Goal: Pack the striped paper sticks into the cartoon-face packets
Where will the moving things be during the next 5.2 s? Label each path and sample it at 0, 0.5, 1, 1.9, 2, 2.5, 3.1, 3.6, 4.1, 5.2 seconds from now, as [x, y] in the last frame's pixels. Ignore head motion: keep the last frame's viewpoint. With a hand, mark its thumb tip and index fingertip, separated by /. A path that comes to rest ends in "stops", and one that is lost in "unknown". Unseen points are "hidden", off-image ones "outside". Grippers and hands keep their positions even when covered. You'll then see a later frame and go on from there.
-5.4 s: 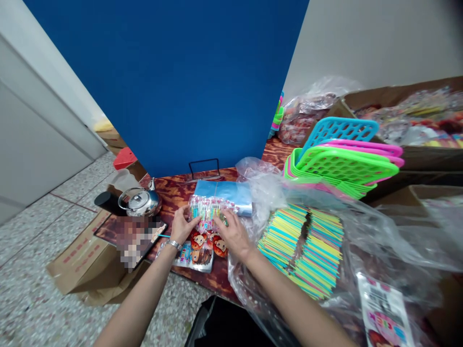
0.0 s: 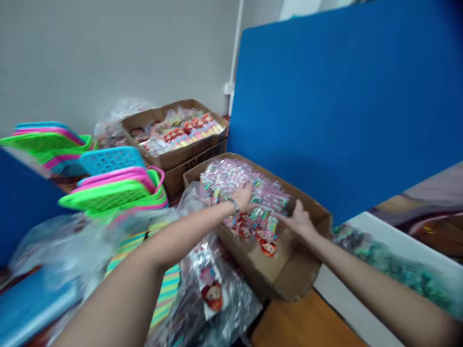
clear cartoon-face packet: [208, 281] [208, 281] [209, 286] outside outside outside outside outside outside outside
small bundle of striped paper sticks: hidden hidden hidden hidden hidden hidden hidden hidden [160, 309] [141, 310]
left hand: [260, 206]/[254, 183] [91, 320]/[101, 294] outside/[155, 339] outside outside outside outside outside outside outside
right hand: [278, 212]/[299, 199] [178, 267]/[175, 266] [199, 248]/[197, 250] [161, 311]/[156, 313] [167, 308]/[168, 307] [152, 326]/[150, 316] outside/[178, 346] [162, 315]/[163, 304] [165, 304]/[163, 305] [136, 304]/[140, 311]

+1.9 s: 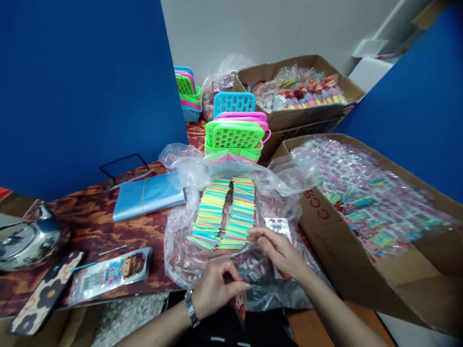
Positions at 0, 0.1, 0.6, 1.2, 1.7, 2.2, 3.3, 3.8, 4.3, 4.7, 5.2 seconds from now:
clear cartoon-face packet: [239, 297] [232, 297] [228, 300] [220, 308] [220, 313] [220, 312] [230, 266] [234, 270] [233, 275] [231, 278] [231, 285]
small bundle of striped paper sticks: hidden hidden hidden hidden hidden [234, 240] [242, 231] [249, 231] [248, 238] [247, 243] [248, 253]
left hand: [248, 281]/[238, 282] [240, 285]/[233, 286] [233, 292]/[229, 292] [224, 294]/[220, 292] [227, 308]/[224, 299] [226, 301]/[223, 296] [227, 255]/[218, 257] [236, 259]/[225, 260] [234, 265]/[223, 265] [233, 269]/[222, 268] [232, 274]/[221, 274]
right hand: [257, 240]/[247, 239] [250, 242]/[247, 242] [228, 247]/[227, 240] [247, 276]/[245, 273] [238, 245]/[239, 239] [240, 239]/[237, 239] [241, 224]/[238, 230] [243, 232]/[239, 229] [243, 239]/[239, 235] [245, 241]/[237, 238] [245, 249]/[237, 245]

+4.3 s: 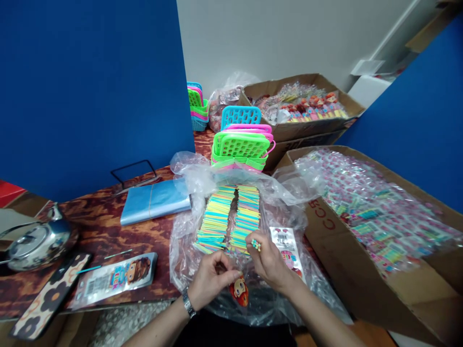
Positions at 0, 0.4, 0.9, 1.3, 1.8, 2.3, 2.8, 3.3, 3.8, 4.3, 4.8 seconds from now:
clear cartoon-face packet: [239, 283] [237, 287] [237, 295] [232, 297] [235, 285] [233, 281] [223, 265] [219, 266] [222, 267] [232, 264] [232, 258]
small bundle of striped paper sticks: [255, 245] [254, 250] [256, 261] [253, 264] [265, 250] [258, 245] [247, 230] [241, 243] [245, 236] [255, 230] [235, 236]
left hand: [241, 272]/[229, 272] [239, 277]/[228, 275] [239, 282]/[227, 282] [234, 283]/[223, 283] [237, 272]/[227, 273] [236, 270]/[226, 271] [224, 257]/[215, 260] [219, 256]/[212, 260] [223, 258]/[215, 261] [235, 256]/[229, 260] [232, 254]/[230, 256]
right hand: [251, 245]/[246, 241] [252, 248]/[244, 244] [252, 256]/[245, 251] [246, 259]/[241, 254] [257, 249]/[253, 244] [250, 245]/[247, 241] [246, 237]/[243, 234] [250, 245]/[244, 246] [246, 235]/[243, 238] [255, 227]/[244, 229] [242, 235]/[233, 226]

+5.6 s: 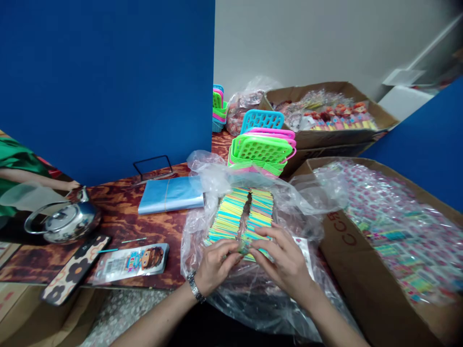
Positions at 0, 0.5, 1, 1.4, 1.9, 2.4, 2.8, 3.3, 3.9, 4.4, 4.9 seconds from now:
clear cartoon-face packet: [243, 251] [228, 261] [165, 220] [165, 214] [168, 217] stops
clear cartoon-face packet: [303, 255] [303, 255] [303, 255] [303, 255] [311, 269] [326, 249] [272, 272] [245, 277] [245, 279] [245, 278] [242, 277]
small bundle of striped paper sticks: [245, 247] [234, 248] [166, 210] [166, 204] [169, 207] stops
left hand: [239, 254]/[243, 250] [230, 250]/[228, 251] [169, 203]/[165, 205] [167, 197]/[163, 200] [168, 202]/[160, 196] [276, 260]/[276, 247] [265, 265]/[260, 268] [245, 270]/[235, 271] [245, 270]/[236, 271] [242, 267]/[235, 269] [241, 267]/[233, 270]
right hand: [254, 250]/[251, 245] [250, 249]/[240, 241] [294, 236]/[288, 228] [291, 235]/[285, 228] [296, 238]/[294, 239] [300, 237]/[292, 236] [271, 246]/[266, 246] [259, 240]/[254, 237] [261, 232]/[261, 235] stops

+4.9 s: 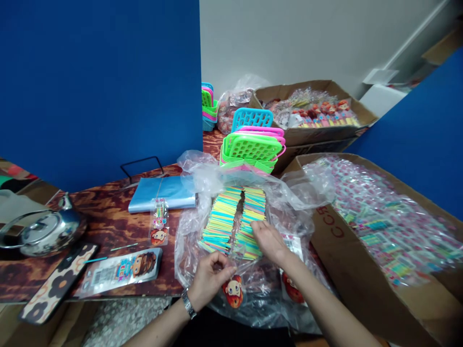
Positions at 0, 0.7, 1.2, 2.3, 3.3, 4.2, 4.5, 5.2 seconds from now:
clear cartoon-face packet: [233, 281] [235, 281] [240, 274] [222, 246] [164, 217] [160, 223] stops
clear cartoon-face packet: [293, 269] [293, 269] [293, 269] [293, 269] [293, 267] [247, 265] [244, 278] [244, 287]
small bundle of striped paper sticks: [255, 226] [262, 241] [267, 234] [224, 242] [164, 216] [160, 213] stops
left hand: [236, 267]/[228, 270] [238, 268]/[229, 271] [243, 263]/[235, 264] [213, 247]/[215, 246] [178, 217]/[172, 207] [249, 265]/[245, 263] [245, 269]/[237, 271] [244, 276]/[236, 278]
right hand: [257, 231]/[252, 232] [256, 242]/[253, 241] [266, 231]/[252, 228] [265, 244]/[258, 229] [294, 233]/[293, 236] [257, 249]/[251, 246] [254, 235]/[249, 230] [254, 233]/[250, 234]

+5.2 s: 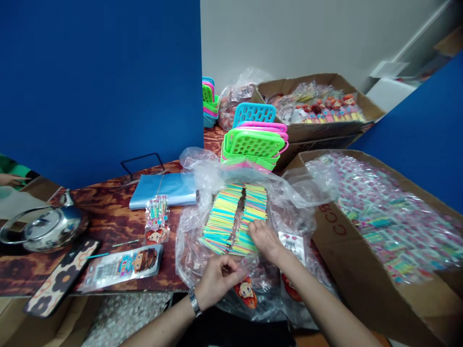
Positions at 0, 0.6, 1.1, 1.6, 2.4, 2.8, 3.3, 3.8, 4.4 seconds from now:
clear cartoon-face packet: [245, 284] [248, 287] [253, 286] [247, 269] [244, 263] [243, 259] [237, 258] stops
small bundle of striped paper sticks: [252, 227] [256, 230] [253, 238] [271, 229] [259, 235] [248, 246] [243, 245] [241, 246] [240, 248]
left hand: [245, 273]/[237, 275] [248, 275]/[240, 275] [248, 272]/[241, 270] [244, 259]/[238, 263] [242, 253]/[238, 260] [240, 252]/[239, 253] [230, 252]/[233, 248] [231, 254]/[235, 250] [233, 253]/[237, 251]
right hand: [255, 230]/[250, 231] [256, 228]/[256, 237] [251, 241]/[247, 243] [272, 227]/[261, 225] [258, 234]/[249, 227] [263, 237]/[251, 223] [257, 237]/[251, 239] [271, 231]/[274, 212] [253, 248]/[249, 240]

